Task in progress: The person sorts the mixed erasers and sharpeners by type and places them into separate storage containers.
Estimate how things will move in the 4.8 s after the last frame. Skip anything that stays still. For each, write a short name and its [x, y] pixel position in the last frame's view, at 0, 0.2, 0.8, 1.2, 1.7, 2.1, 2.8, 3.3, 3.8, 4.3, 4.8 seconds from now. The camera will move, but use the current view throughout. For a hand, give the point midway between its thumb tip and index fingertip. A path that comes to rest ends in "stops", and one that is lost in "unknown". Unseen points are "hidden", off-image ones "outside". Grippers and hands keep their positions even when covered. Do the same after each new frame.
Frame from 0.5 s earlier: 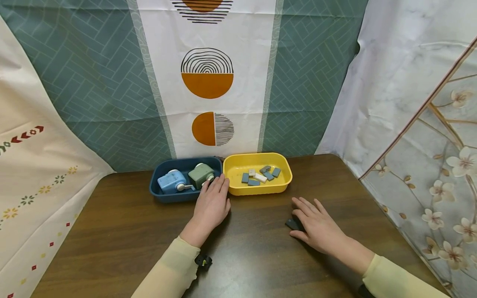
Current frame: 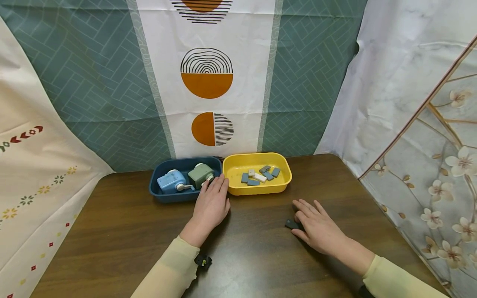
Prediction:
dark gray eraser: [292, 224] [292, 224] [292, 223] [291, 216] [289, 203] [285, 191] [277, 178] [272, 173] [268, 171] [265, 171] [264, 171]
right hand: [294, 229] [295, 229] [293, 227] [293, 220] [291, 207] [288, 194] [279, 182] [274, 177] [270, 175] [267, 174] [265, 174]

